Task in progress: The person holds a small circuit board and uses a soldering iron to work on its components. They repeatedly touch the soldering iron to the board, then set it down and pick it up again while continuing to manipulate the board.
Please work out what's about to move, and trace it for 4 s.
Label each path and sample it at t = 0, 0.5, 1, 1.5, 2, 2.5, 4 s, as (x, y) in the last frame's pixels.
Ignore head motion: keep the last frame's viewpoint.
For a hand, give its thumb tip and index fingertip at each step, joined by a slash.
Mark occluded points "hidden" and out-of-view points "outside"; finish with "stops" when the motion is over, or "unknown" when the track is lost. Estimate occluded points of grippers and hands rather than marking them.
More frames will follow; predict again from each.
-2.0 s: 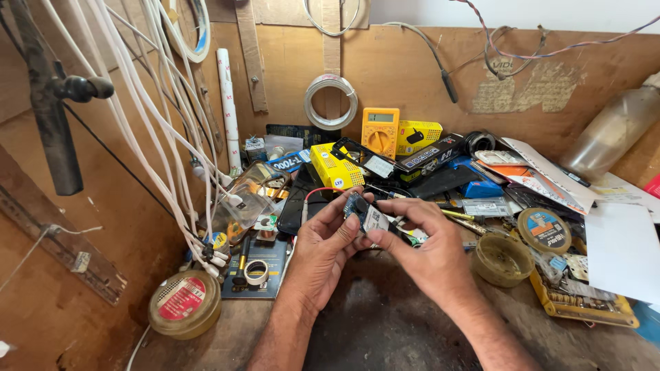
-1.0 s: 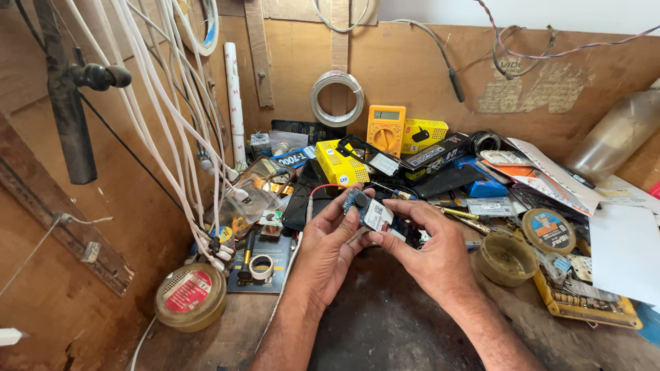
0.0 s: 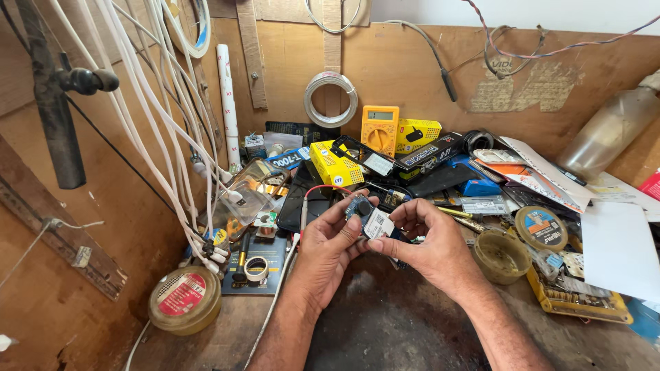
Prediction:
metal shield cover with white QR label: (378, 225) (379, 226) (380, 226) (382, 229) (416, 288) (416, 288) (397, 310)
left hand: (359, 218)/(363, 193) (360, 218)/(364, 194) (360, 218)/(366, 196) (361, 219)/(368, 197) (363, 221)/(368, 198) (347, 210)/(352, 191) (348, 204)/(354, 185)
right hand: (374, 245)/(392, 224) (375, 246)/(394, 223) (376, 247)/(397, 224) (381, 239)/(393, 223) (394, 222)/(391, 221) (413, 265)/(427, 262) (401, 328)/(406, 283)

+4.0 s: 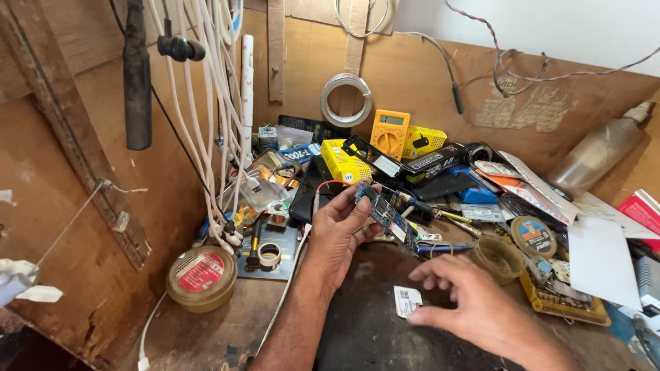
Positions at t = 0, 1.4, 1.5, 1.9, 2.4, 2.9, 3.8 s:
metal shield cover with white QR label: (407, 301) (400, 212) (400, 213) (400, 213) (398, 215) (397, 217) (391, 211)
left hand: (366, 200)/(369, 183) (376, 208)/(376, 188) (377, 209)/(376, 187) (377, 210)/(376, 189) (380, 212)/(379, 189) (382, 214)/(379, 189) (366, 202)/(368, 192)
right hand: (407, 320)/(412, 279) (396, 231)/(399, 205) (395, 234)/(397, 206) (395, 232)/(400, 207) (393, 235)/(397, 208) (394, 237)/(395, 207) (387, 237)/(396, 207)

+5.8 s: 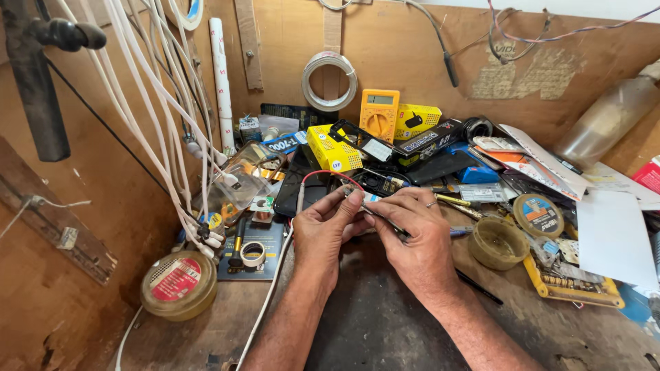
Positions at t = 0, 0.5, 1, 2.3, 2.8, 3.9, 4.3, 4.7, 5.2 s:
small blue phone circuit board: (376, 211) (379, 212) (378, 212) (376, 211) (382, 213) (374, 219) (370, 221) (368, 225) (366, 225)
metal shield cover with white QR label: (371, 200) (370, 201) (372, 203) (370, 204) (374, 205) (371, 215) (368, 218) stops
right hand: (370, 219)/(369, 202) (375, 218)/(378, 207) (376, 221)/(380, 210) (372, 221)/(375, 211) (408, 197)/(393, 200) (383, 214)/(390, 210) (381, 214)/(383, 212) (380, 215)/(379, 214) (378, 217)/(377, 216)

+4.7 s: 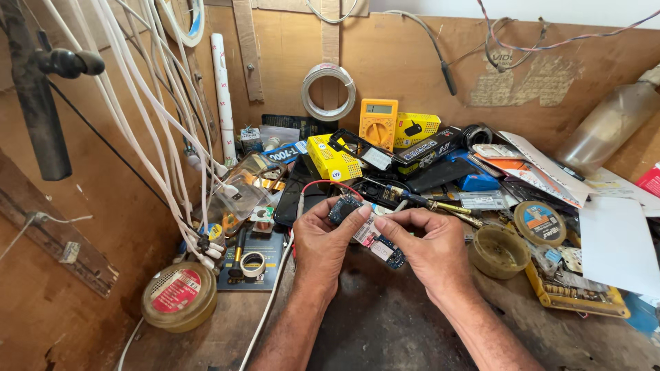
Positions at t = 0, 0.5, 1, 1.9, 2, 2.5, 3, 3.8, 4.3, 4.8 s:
small blue phone circuit board: (369, 233) (368, 233) (368, 230) (377, 219) (380, 214) (372, 216) (374, 214) (377, 217) stops
metal shield cover with white QR label: (367, 230) (367, 230) (367, 227) (371, 212) (369, 210) (367, 210) (371, 210) stops
left hand: (365, 209)/(360, 201) (365, 211)/(359, 200) (363, 208)/(357, 198) (351, 203)/(356, 186) (348, 202)/(350, 184) (345, 201)/(352, 192) (354, 206)/(357, 191) (360, 210)/(356, 188) stops
right hand: (381, 223)/(380, 222) (379, 224)/(379, 223) (381, 226)/(380, 222) (395, 210)/(395, 202) (381, 221)/(388, 203) (375, 228)/(378, 217) (374, 228)/(376, 216) (370, 223)/(381, 182) (371, 224)/(385, 187) (375, 228)/(382, 202)

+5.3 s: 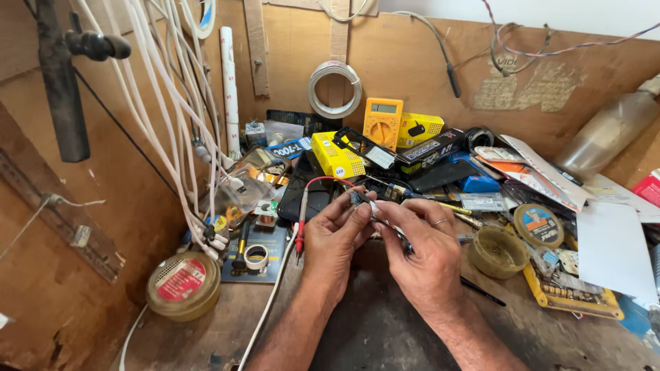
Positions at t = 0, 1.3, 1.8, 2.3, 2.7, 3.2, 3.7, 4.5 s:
small blue phone circuit board: (379, 218) (383, 213) (383, 213) (379, 206) (376, 208) (389, 215) (398, 242) (395, 234)
metal shield cover with white QR label: (374, 210) (377, 206) (376, 207) (373, 202) (371, 206) (384, 217) (396, 249) (395, 240)
left hand: (364, 208)/(362, 188) (361, 201)/(362, 187) (354, 197)/(359, 181) (344, 192)/(358, 178) (358, 207)/(351, 186) (374, 219)/(369, 199) (384, 223)/(411, 229) (390, 228)/(405, 216)
right hand: (382, 224)/(383, 203) (380, 226)/(385, 192) (368, 232)/(401, 184) (386, 231)/(404, 191) (391, 234)/(406, 188) (426, 205)/(428, 187) (426, 208)/(423, 187) (431, 203)/(425, 190)

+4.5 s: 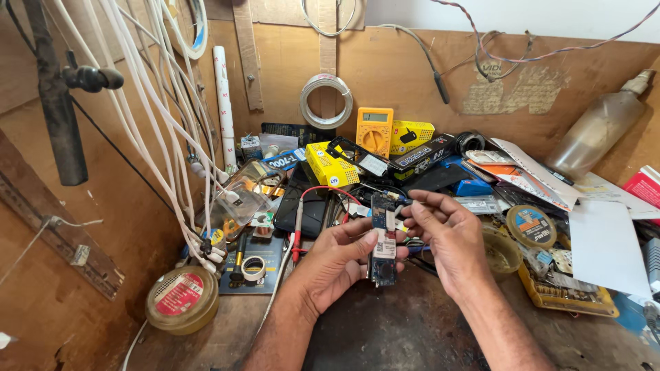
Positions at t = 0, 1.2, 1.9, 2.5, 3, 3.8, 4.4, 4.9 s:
small blue phone circuit board: (384, 239) (378, 230) (394, 218) (393, 220) (368, 231) (379, 229) (357, 220) (358, 222)
metal shield cover with white QR label: (384, 244) hidden hidden hidden (361, 228) (375, 228) (351, 216) (355, 219)
left hand: (378, 234)/(393, 221) (380, 252)/(360, 184) (367, 218)/(361, 203) (361, 217)/(357, 197) (347, 214)/(346, 204) (346, 213)/(355, 202) (334, 208)/(326, 193) (339, 208)/(332, 191)
right hand: (418, 207)/(412, 195) (403, 217)/(398, 205) (425, 203)/(418, 200) (392, 226)/(397, 217) (365, 257)/(370, 234) (368, 245)/(381, 218) (398, 210)/(411, 196) (384, 227)/(381, 220)

